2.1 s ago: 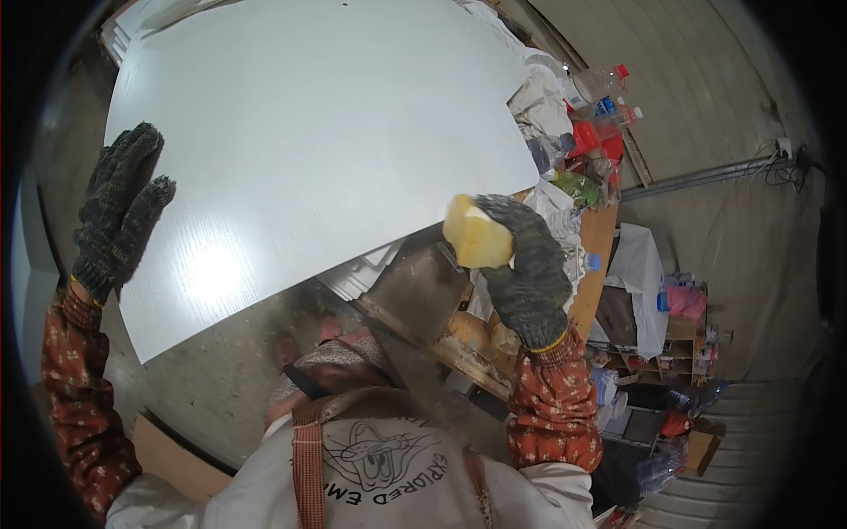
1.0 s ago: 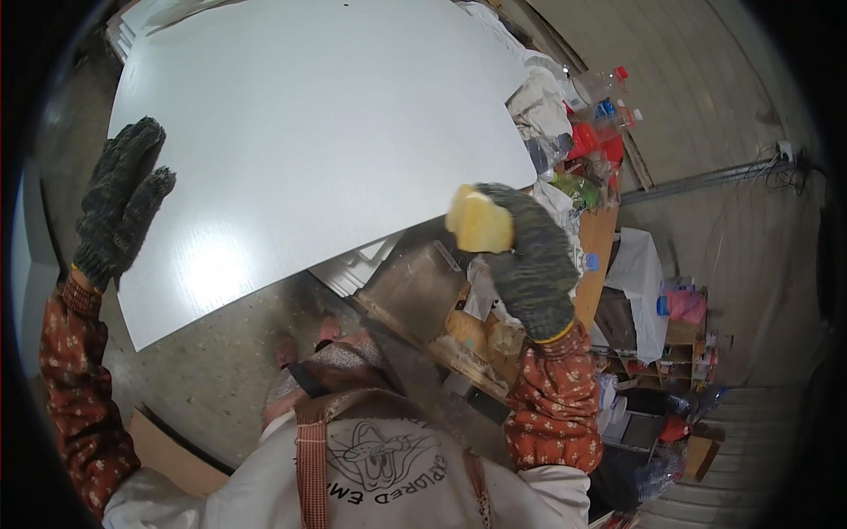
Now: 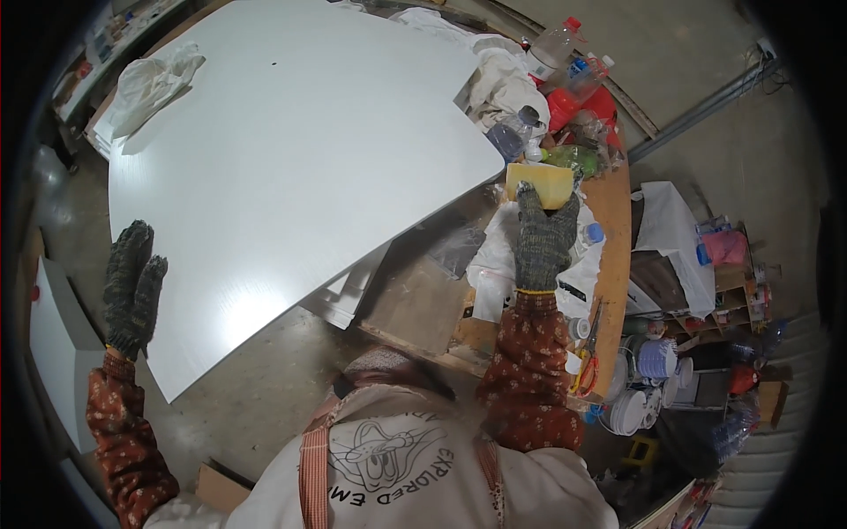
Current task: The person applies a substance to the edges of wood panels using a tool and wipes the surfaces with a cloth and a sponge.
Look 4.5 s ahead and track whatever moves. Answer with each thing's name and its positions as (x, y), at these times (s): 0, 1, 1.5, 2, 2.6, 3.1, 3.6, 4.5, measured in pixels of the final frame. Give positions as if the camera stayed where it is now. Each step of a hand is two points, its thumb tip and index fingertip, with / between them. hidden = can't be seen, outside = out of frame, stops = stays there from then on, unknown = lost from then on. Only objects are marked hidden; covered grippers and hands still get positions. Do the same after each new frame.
yellow sponge applicator: (540, 184) (346, 327) (275, 359) (186, 429) (237, 457) (214, 439) (205, 454) (215, 456)
white wiping cloth: (153, 87) (153, 87) (153, 87) (153, 87) (153, 87) (153, 87) (179, 85) (158, 364)
left hand: (148, 268)/(143, 233) (160, 275)/(161, 253) (173, 277)/(164, 264) (172, 276)/(164, 253) (176, 323)/(187, 318) (184, 85)/(198, 57) (190, 88)/(211, 49) (177, 381)/(184, 406)
right hand: (522, 187)/(551, 185) (352, 347)/(378, 313) (258, 369)/(297, 344) (183, 429)/(189, 437) (216, 447)/(253, 459) (198, 428)/(233, 452) (192, 446)/(222, 469) (201, 451)/(232, 458)

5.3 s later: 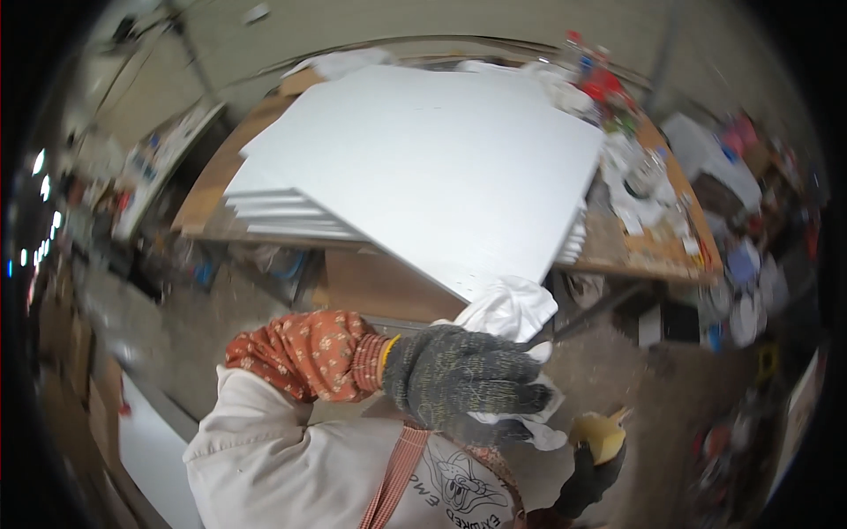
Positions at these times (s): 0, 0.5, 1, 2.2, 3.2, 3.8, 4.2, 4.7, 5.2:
yellow sponge applicator: (597, 435) (604, 396) (553, 355) (426, 180) (464, 160) (475, 159) (482, 161) (475, 162) (475, 157)
white wiping cloth: (510, 324) (351, 199) (438, 231) (458, 226) stops
gray sanding block: (597, 199) (597, 199) (597, 199) (582, 203) (527, 347) (545, 333) (554, 341) (521, 350) (542, 354)
left hand: (478, 409)/(511, 393) (345, 233)/(349, 206) (441, 239)/(482, 229) (440, 203)/(428, 161) (463, 180)/(464, 157) (474, 182)/(475, 156) (480, 189)/(482, 163) (477, 187)/(478, 159) (476, 183)/(475, 153)
right hand: (580, 447)/(616, 427) (590, 409)/(631, 391) (555, 370)/(568, 350) (580, 220)/(589, 214) (488, 363)/(534, 329) (494, 359)/(540, 337) (509, 361)/(549, 344) (490, 363)/(535, 351) (501, 359)/(547, 348)

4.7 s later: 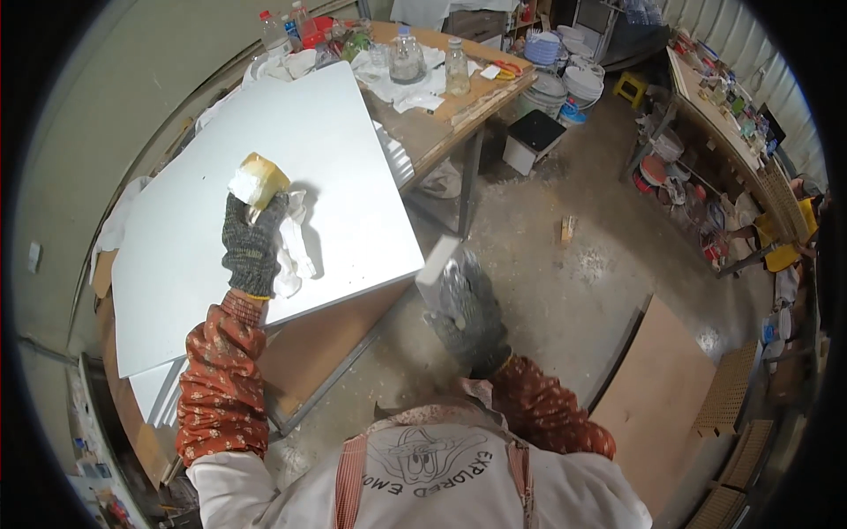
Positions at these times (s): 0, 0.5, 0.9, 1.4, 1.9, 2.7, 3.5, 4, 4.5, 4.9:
yellow sponge applicator: (258, 181) (255, 176) (260, 183) (254, 202) (257, 200) (487, 163) (626, 246) (540, 211) (404, 195) (363, 188)
white wiping cloth: (291, 243) (291, 243) (291, 243) (291, 243) (291, 243) (371, 271) (380, 257) (193, 364) (141, 356) (149, 387)
gray sanding block: (443, 274) (463, 258) (440, 263) (470, 173) (391, 116) (407, 119) stops
large white wood panel: (265, 212) (265, 212) (265, 212) (265, 212) (265, 212) (265, 212) (265, 212) (265, 212) (237, 223) (224, 225)
left hand: (278, 197)/(258, 176) (274, 195)/(253, 175) (282, 200)/(261, 177) (279, 212)/(248, 186) (280, 208)/(243, 185) (421, 220)/(402, 162) (461, 312)/(480, 285) (180, 340)/(156, 319) (132, 339)/(124, 339) (134, 364)/(139, 369)
right hand: (434, 309)/(454, 262) (438, 296)/(461, 249) (419, 302)/(458, 249) (457, 182)/(479, 154) (414, 124)/(408, 106) (493, 195)/(495, 162) (625, 270)/(633, 249) (564, 221)/(529, 192) (414, 214)/(439, 184) (359, 196)/(385, 166)

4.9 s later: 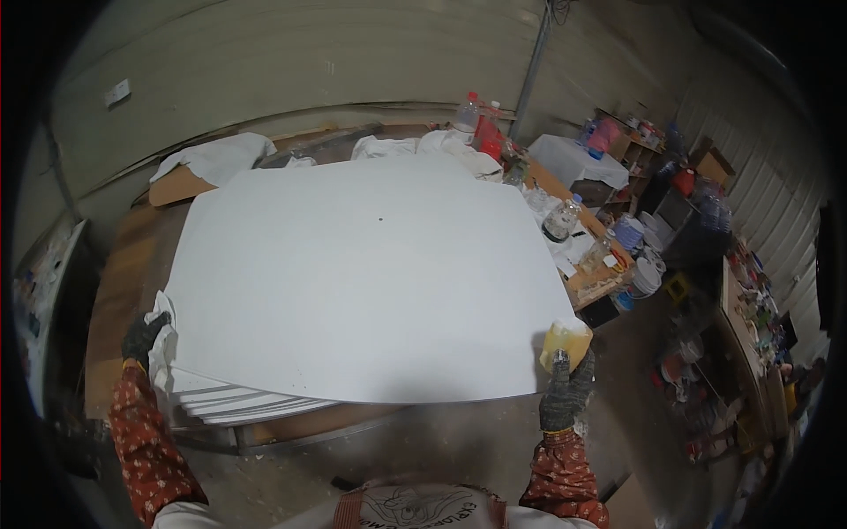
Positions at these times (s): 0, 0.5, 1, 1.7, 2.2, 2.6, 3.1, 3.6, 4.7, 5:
yellow sponge applicator: (565, 345) (557, 297) (540, 251) (393, 387) (561, 332) (582, 265) (545, 233) (552, 239) stops
white wiping cloth: (163, 344) (168, 473) (167, 482) (182, 456) (161, 471) (241, 457) (263, 441) (274, 442) (261, 448) (242, 452)
gray sanding block: (555, 279) (555, 279) (555, 279) (555, 279) (555, 279) (555, 279) (555, 279) (540, 275) (527, 291) (417, 369)
large white wood panel: (364, 271) (349, 297) (336, 306) (344, 286) (354, 284) (369, 279) (371, 285) (372, 292) (348, 304) (353, 300)
left hand: (165, 314)/(162, 319) (151, 435)/(147, 435) (157, 469)/(146, 466) (172, 453)/(168, 442) (137, 459)/(132, 432) (285, 401)/(254, 381) (306, 409)/(280, 389) (316, 406)/(285, 391) (308, 412)/(284, 389) (285, 414)/(260, 394)
right hand: (565, 351)/(578, 334) (550, 304)/(558, 288) (537, 252)/(542, 249) (382, 405)/(397, 358) (546, 343)/(562, 320) (580, 266)/(581, 263) (537, 238)/(548, 235) (536, 280)/(539, 265) (518, 317)/(503, 303) (434, 377)/(415, 361)

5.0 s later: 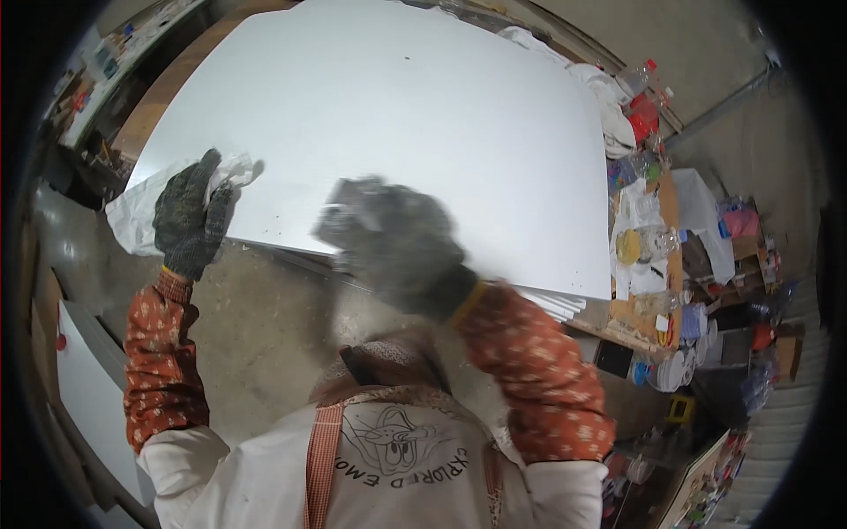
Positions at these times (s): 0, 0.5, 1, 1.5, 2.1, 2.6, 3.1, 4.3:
white wiping cloth: (165, 201) (147, 207) (143, 205) (149, 215) (160, 228) (188, 252) (159, 246) (607, 384)
gray sanding block: (347, 218) (313, 217) (396, 265) (447, 300) (365, 293) (141, 158) (262, 217) (552, 461)
left hand: (217, 187)/(208, 153) (185, 185)/(171, 159) (182, 188)/(166, 162) (167, 180)/(154, 163) (168, 181)/(153, 170) (171, 247)/(170, 246) (149, 246)/(141, 248) (590, 384)/(662, 376)
right hand: (374, 253)/(368, 219) (341, 253)/(330, 221) (416, 285)/(403, 256) (460, 321)/(442, 301) (404, 301)/(370, 285) (170, 174)/(164, 168) (316, 231)/(283, 213) (509, 449)/(545, 434)

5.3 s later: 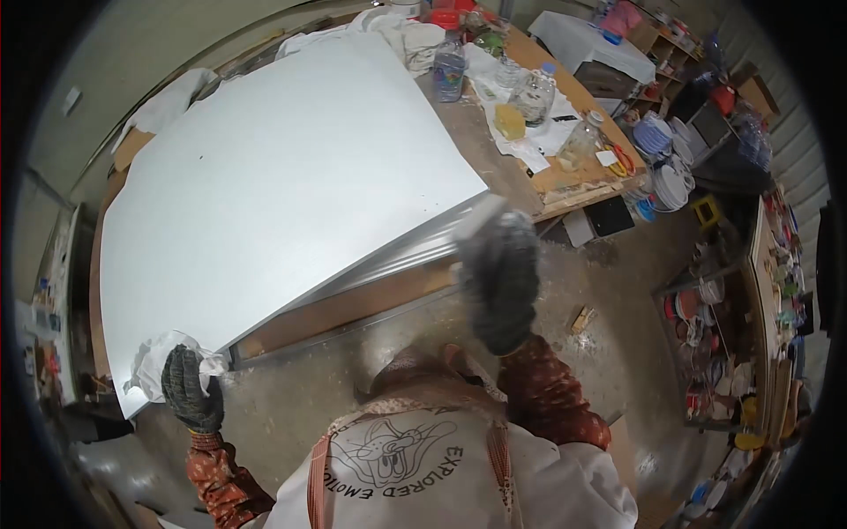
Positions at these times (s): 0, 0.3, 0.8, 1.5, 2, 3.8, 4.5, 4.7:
white wiping cloth: (169, 366) (162, 367) (182, 374) (299, 275) (162, 409) (265, 361) (270, 349) (269, 356)
gray sanding block: (482, 222) (498, 181) (509, 197) (479, 157) (454, 127) (156, 361) (167, 343) (144, 358)
large white wood panel: (271, 198) (271, 198) (271, 198) (271, 198) (257, 196) (176, 252) (149, 276) (149, 276)
left hand: (205, 374)/(190, 352) (195, 380)/(181, 356) (222, 359)/(202, 344) (393, 257)/(388, 236) (178, 370)/(161, 356) (245, 334)/(247, 319) (246, 326)/(247, 315) (248, 336)/(243, 322)
right hand: (481, 255)/(494, 233) (477, 207)/(485, 189) (498, 215)/(508, 189) (515, 170)/(530, 141) (450, 140)/(467, 109) (171, 359)/(152, 350) (178, 346)/(158, 344) (160, 355)/(143, 351)

